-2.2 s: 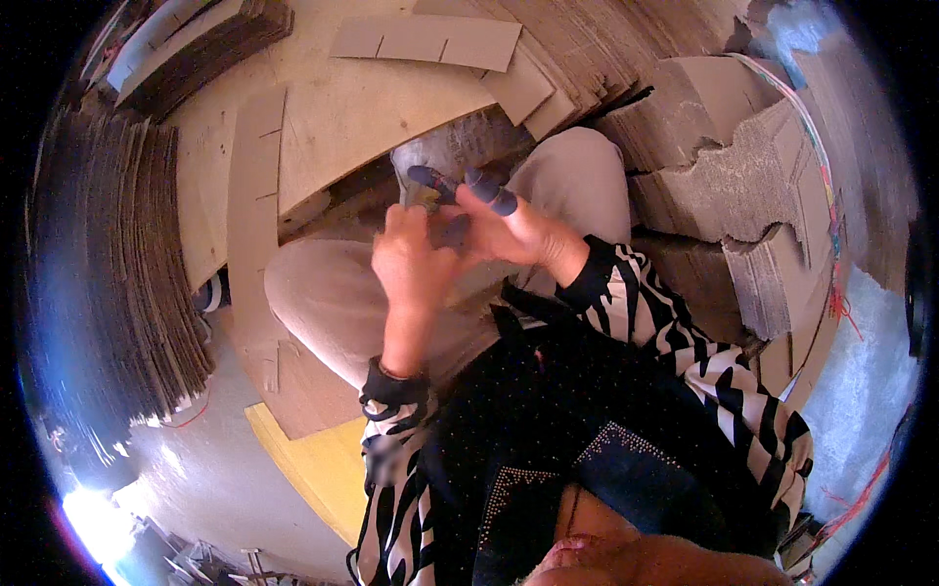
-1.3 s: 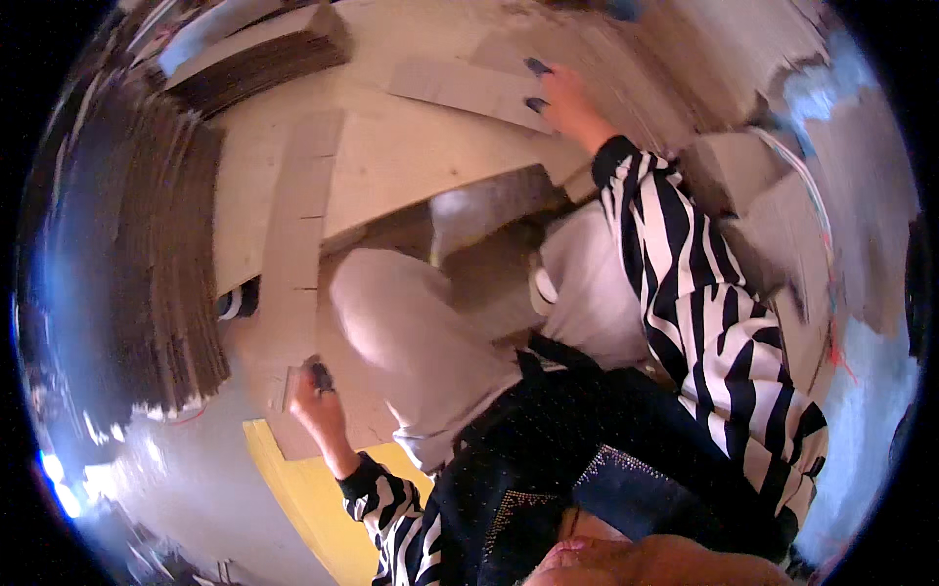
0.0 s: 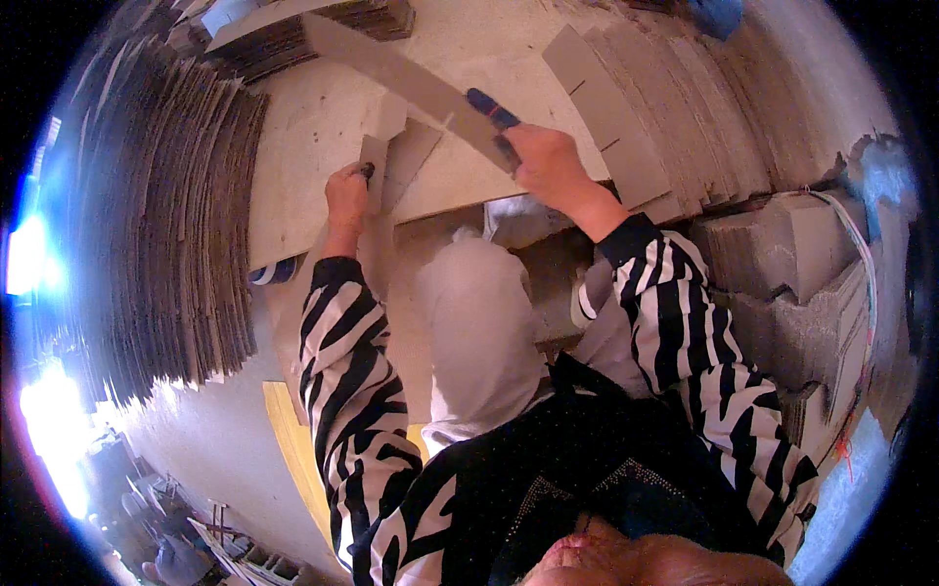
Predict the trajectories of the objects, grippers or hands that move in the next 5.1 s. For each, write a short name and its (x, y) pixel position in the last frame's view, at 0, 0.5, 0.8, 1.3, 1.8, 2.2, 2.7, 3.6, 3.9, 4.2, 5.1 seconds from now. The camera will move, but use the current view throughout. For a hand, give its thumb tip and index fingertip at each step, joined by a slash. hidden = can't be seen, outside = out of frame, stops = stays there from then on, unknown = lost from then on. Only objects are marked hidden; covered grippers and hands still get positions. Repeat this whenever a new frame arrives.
short slotted cardboard strip: (414, 88) (398, 141) (431, 147) (423, 138) (409, 121) (404, 137) (483, 106) (482, 107) (482, 107) (485, 92) (492, 55)
long slotted cardboard strip: (376, 205) (428, 220) (456, 204) (449, 216) (449, 195) (444, 205) (473, 194) (464, 189) (464, 189) (466, 174) (431, 198)
long slotted cardboard strip: hidden (346, 242) (346, 242) (340, 246) (382, 203) (385, 206) (424, 184) (414, 176) (426, 174) (420, 159) (391, 169)
short slotted cardboard strip: hidden hidden hidden hidden hidden hidden hidden (632, 105) (505, 90) (498, 72) (425, 149)
short slotted cardboard strip: hidden hidden hidden hidden hidden hidden hidden (599, 123) (545, 116) (464, 112) (459, 104)
left hand: (363, 173)/(370, 171) (417, 190)/(418, 190) (453, 191)/(451, 196) (360, 247)/(356, 224) (375, 180)/(378, 171) (366, 160)/(371, 167) (376, 217)/(372, 192) (329, 233)/(311, 211) (390, 256)/(380, 232) (390, 215)/(382, 199) (373, 195)/(365, 183)
right hand: (516, 153)/(501, 138) (503, 162)/(484, 152) (518, 176)/(499, 162) (506, 174)/(487, 159) (502, 168)/(485, 155) (488, 171)/(470, 160) (543, 144)/(526, 125) (671, 160)/(673, 132) (601, 143)/(607, 114) (562, 106)/(573, 95) (513, 186)/(499, 171)

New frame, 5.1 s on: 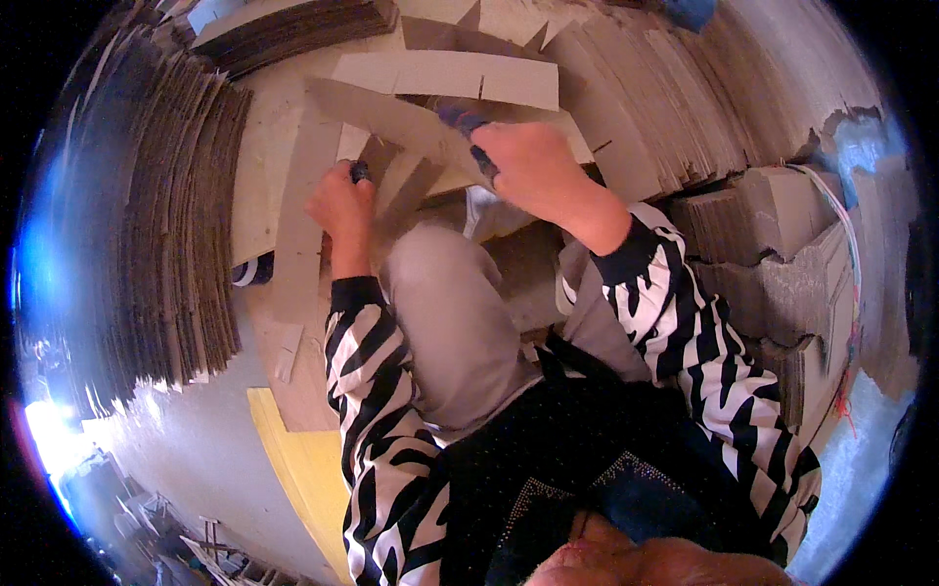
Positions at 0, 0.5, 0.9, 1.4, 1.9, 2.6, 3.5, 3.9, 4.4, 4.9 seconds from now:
short slotted cardboard strip: (477, 41) (469, 46) (475, 36) (454, 34) (460, 34) hidden hidden hidden hidden (482, 41)
long slotted cardboard strip: (415, 183) (418, 176) (445, 158) (433, 166) (459, 170) (483, 114) (465, 115) (482, 107) (473, 133) (465, 138)
long slotted cardboard strip: (374, 158) (360, 169) (370, 153) (374, 146) (382, 146) (414, 87) (392, 98) (412, 87) (409, 94) (406, 97)
short slotted cardboard strip: (411, 125) (393, 130) (405, 135) (403, 140) (427, 145) (434, 155) (418, 170) (423, 161) stops
short slotted cardboard strip: (448, 73) (448, 73) (448, 73) (448, 73) (448, 73) (423, 28) (417, 41) (424, 39) (447, 38) (455, 71)
left hand: (356, 183)/(347, 171) (395, 207)/(394, 191) (409, 194)/(413, 180) (358, 176)/(348, 154) (367, 175)/(361, 163) (399, 126)/(385, 114) (384, 132)/(374, 123) (392, 124)/(381, 117) (390, 127)/(381, 120) (384, 125)/(375, 117)
right hand: (501, 161)/(487, 146) (472, 155)/(449, 137) (493, 172)/(474, 159) (504, 189)/(486, 174) (527, 191)/(508, 179) (486, 30)/(473, 15) outside (469, 34)/(472, 21) (498, 48)/(497, 31) (527, 94)/(509, 76)

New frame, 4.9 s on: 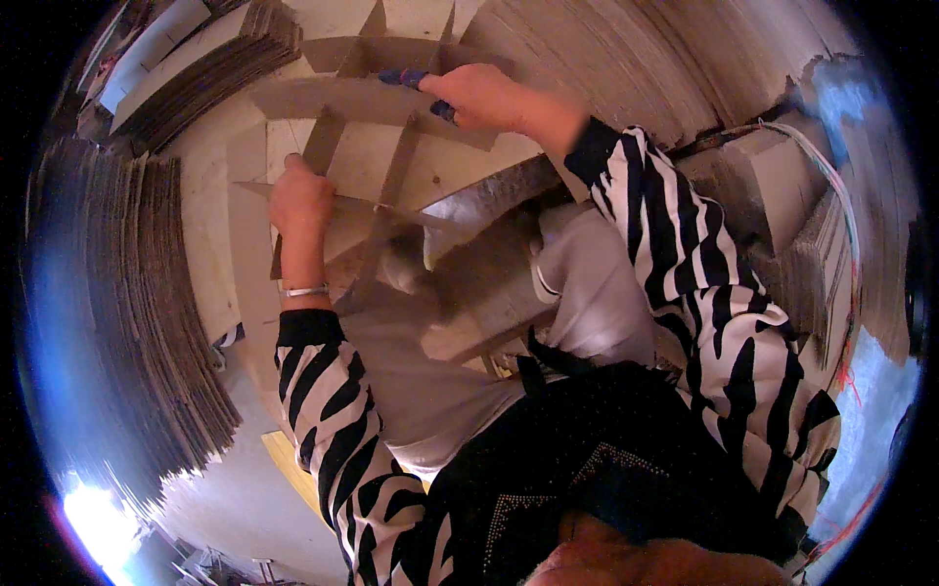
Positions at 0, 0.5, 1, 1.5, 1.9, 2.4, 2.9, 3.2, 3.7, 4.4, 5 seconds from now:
short slotted cardboard strip: (393, 54) (402, 60) (388, 61) (427, 61) hidden hidden hidden hidden hidden hidden hidden
long slotted cardboard strip: (396, 173) (399, 179) (394, 174) (419, 166) hidden hidden hidden hidden hidden hidden hidden
long slotted cardboard strip: (323, 144) (329, 140) (327, 143) (369, 120) (319, 102) (229, 278) (209, 287) stops
long slotted cardboard strip: (252, 249) (252, 249) (252, 249) (252, 249) (252, 249) (252, 249) (252, 249) (280, 247) (331, 227) (391, 206) (404, 162)
short slotted cardboard strip: (367, 103) (369, 104) (364, 123) (402, 118) hidden hidden hidden hidden hidden hidden hidden
short slotted cardboard strip: hidden hidden hidden hidden (545, 99) (552, 90) (389, 100) (383, 119) (292, 167) (380, 86) (379, 60)
left hand: (309, 179)/(299, 171) (313, 177)/(303, 173) (307, 182)/(297, 177) (393, 174)/(372, 152) (271, 207)/(265, 152) (239, 369)/(221, 349) (242, 270)/(225, 265) (308, 227)/(272, 213) (327, 234)/(329, 223) (316, 197)/(326, 189) (275, 46)/(271, 46)
right hand: (454, 108)/(429, 92) (460, 129)/(439, 114) (433, 142)/(417, 127) (447, 143)/(431, 130) (555, 136)/(557, 107) (605, 129)/(611, 112) (473, 119)/(465, 101) (472, 151)/(458, 134) (405, 184)/(386, 178) (462, 125)/(448, 111) (468, 118)/(456, 102)

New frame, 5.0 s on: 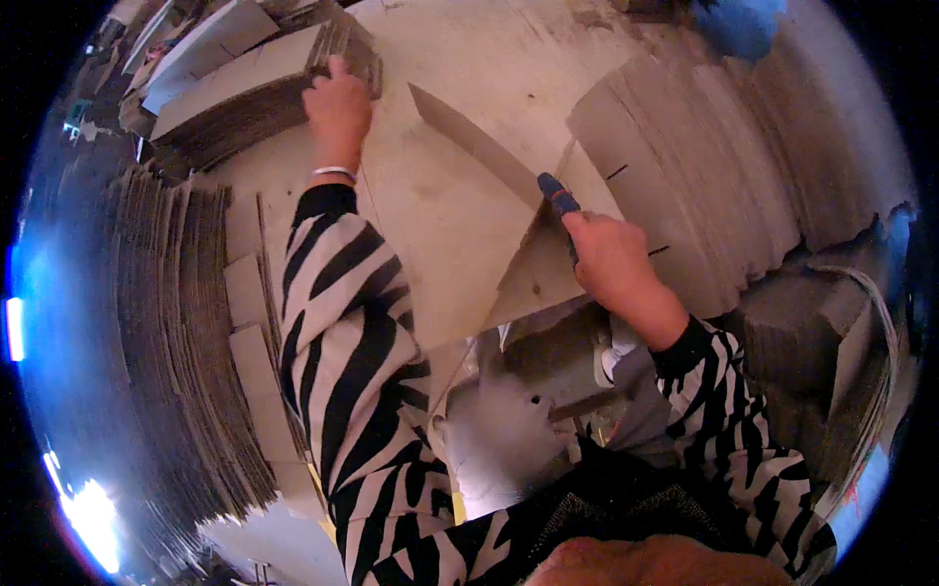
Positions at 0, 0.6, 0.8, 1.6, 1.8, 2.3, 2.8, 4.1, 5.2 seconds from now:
long slotted cardboard strip: (506, 278) (506, 272) (504, 262) (500, 263) (486, 283) (469, 324) (464, 336) (501, 295) (490, 324)
short slotted cardboard strip: (491, 154) (486, 150) (474, 147) (480, 147) (466, 152) (485, 194) (477, 202) (504, 208) (429, 273)
stack of long cardboard strips: (242, 85) (245, 83) (234, 94) (241, 128) (246, 208) (318, 334) (328, 368) stops
long slotted cardboard strip: hidden hidden hidden hidden hidden hidden (306, 363) (445, 311) (443, 327)
left hand: (350, 94)/(344, 91) (307, 68)/(331, 79) (292, 61)/(311, 65) (268, 135)/(265, 125) (252, 255)/(267, 241) (303, 444)/(319, 438) (311, 327)/(263, 316) (429, 286)/(417, 265) (428, 396)/(413, 378)
right hand: (588, 248)/(577, 226) (586, 244)/(575, 225) (574, 243)/(562, 221) (576, 241)/(566, 220) (570, 244)/(558, 221) (573, 253)/(558, 226) (563, 267)/(546, 234) (588, 240)/(570, 222) (562, 222)/(571, 200)

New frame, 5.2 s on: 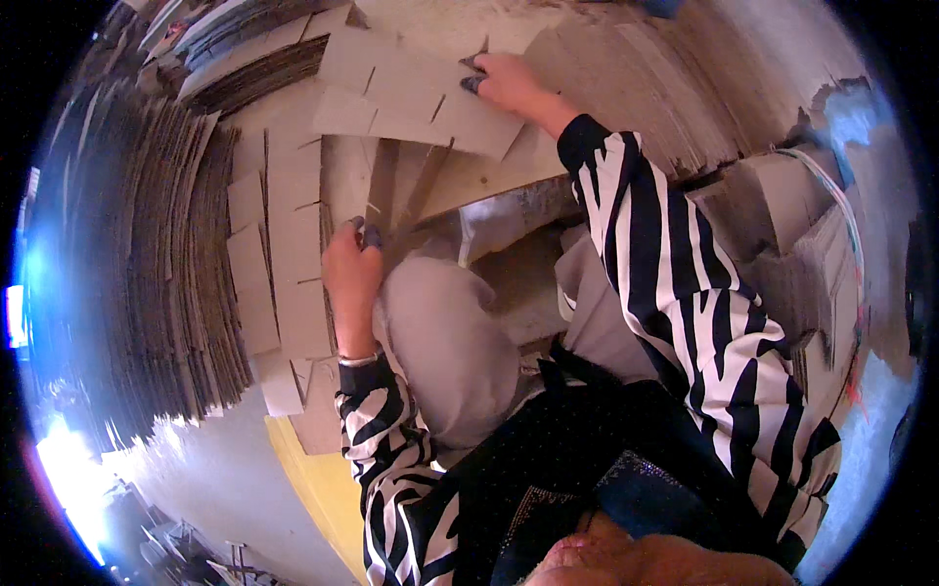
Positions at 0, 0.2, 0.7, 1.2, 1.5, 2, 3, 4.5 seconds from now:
long slotted cardboard strip: (421, 188) (407, 205) (400, 225) (399, 220) (394, 227) (389, 226) (436, 197) (452, 160)
short slotted cardboard strip: (361, 101) (345, 103) (403, 96) (388, 94) hidden hidden hidden (394, 48)
long slotted cardboard strip: (381, 183) (365, 216) (369, 218) (346, 219) (345, 216) (343, 218) (359, 209) (370, 149)
short slotted cardboard strip: (418, 88) (385, 64) (396, 145) (366, 181) (367, 184) (373, 185) (389, 178) (410, 194)
short slotted cardboard strip: (384, 120) (400, 117) (400, 117) (400, 117) (400, 117) (400, 117) (400, 117) (385, 98)
left hand: (366, 243)/(357, 234) (363, 255)/(355, 244) (355, 252)/(338, 235) (367, 248)/(357, 245) (359, 241)/(349, 239) (349, 243)/(341, 236) (417, 238)/(412, 222) (365, 183)/(351, 170)
right hand: (460, 87)/(469, 79) (478, 81)/(479, 70) (461, 147)/(446, 129) (445, 168)/(422, 159) (445, 174)/(420, 165) (453, 170)/(426, 161) (484, 198)/(465, 191) (438, 78)/(425, 64)

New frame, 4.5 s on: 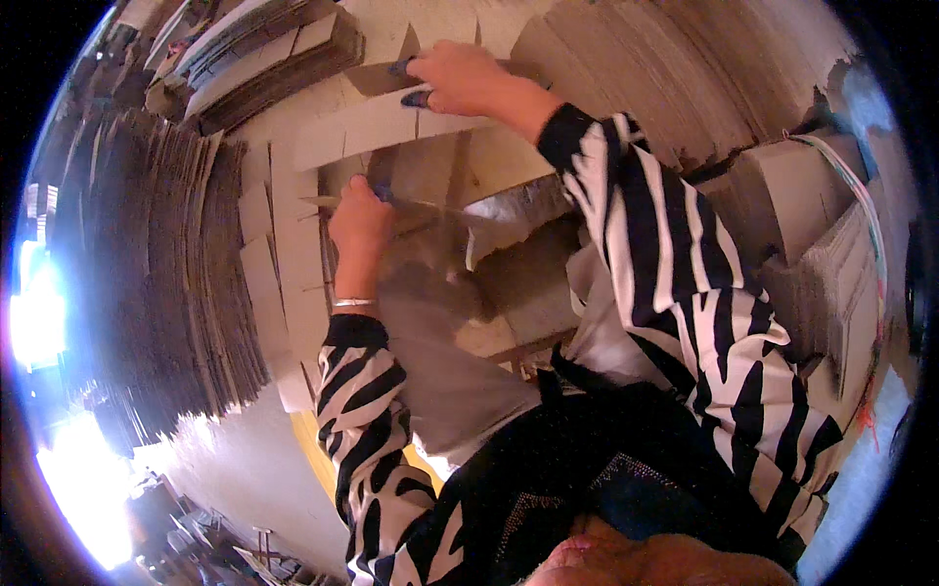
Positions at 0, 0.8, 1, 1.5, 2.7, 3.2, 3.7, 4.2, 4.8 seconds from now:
long slotted cardboard strip: (456, 176) (461, 189) (461, 185) (457, 185) (415, 194) hidden hidden hidden hidden
short slotted cardboard strip: (384, 76) (395, 88) (444, 86) (436, 82) hidden hidden hidden hidden hidden
long slotted cardboard strip: (377, 168) (386, 174) (386, 172) (384, 168) (403, 180) (214, 228) (256, 278) stops
short slotted cardboard strip: (384, 123) (423, 118) (418, 137) (413, 130) hidden hidden hidden hidden hidden
short slotted cardboard strip: hidden hidden hidden hidden hidden (580, 122) (580, 113) (448, 130) (396, 131)
long slotted cardboard strip: hidden hidden hidden hidden hidden (285, 297) (285, 297) (289, 259) (426, 203)
left hand: (374, 202)/(360, 189) (375, 207)/(369, 201) (378, 199)/(372, 193) (372, 196)/(368, 193) (399, 202)/(397, 172) (234, 323)/(220, 297) (271, 323)/(265, 310) (325, 202)/(318, 200) (408, 191)/(412, 193)
right hand: (436, 98)/(422, 83) (480, 103)/(458, 90) (483, 127)/(459, 117) (459, 133)/(445, 120) (461, 133)/(452, 135) (636, 182)/(637, 164) (655, 157)/(659, 131) (528, 178)/(513, 165) (477, 168)/(464, 161)

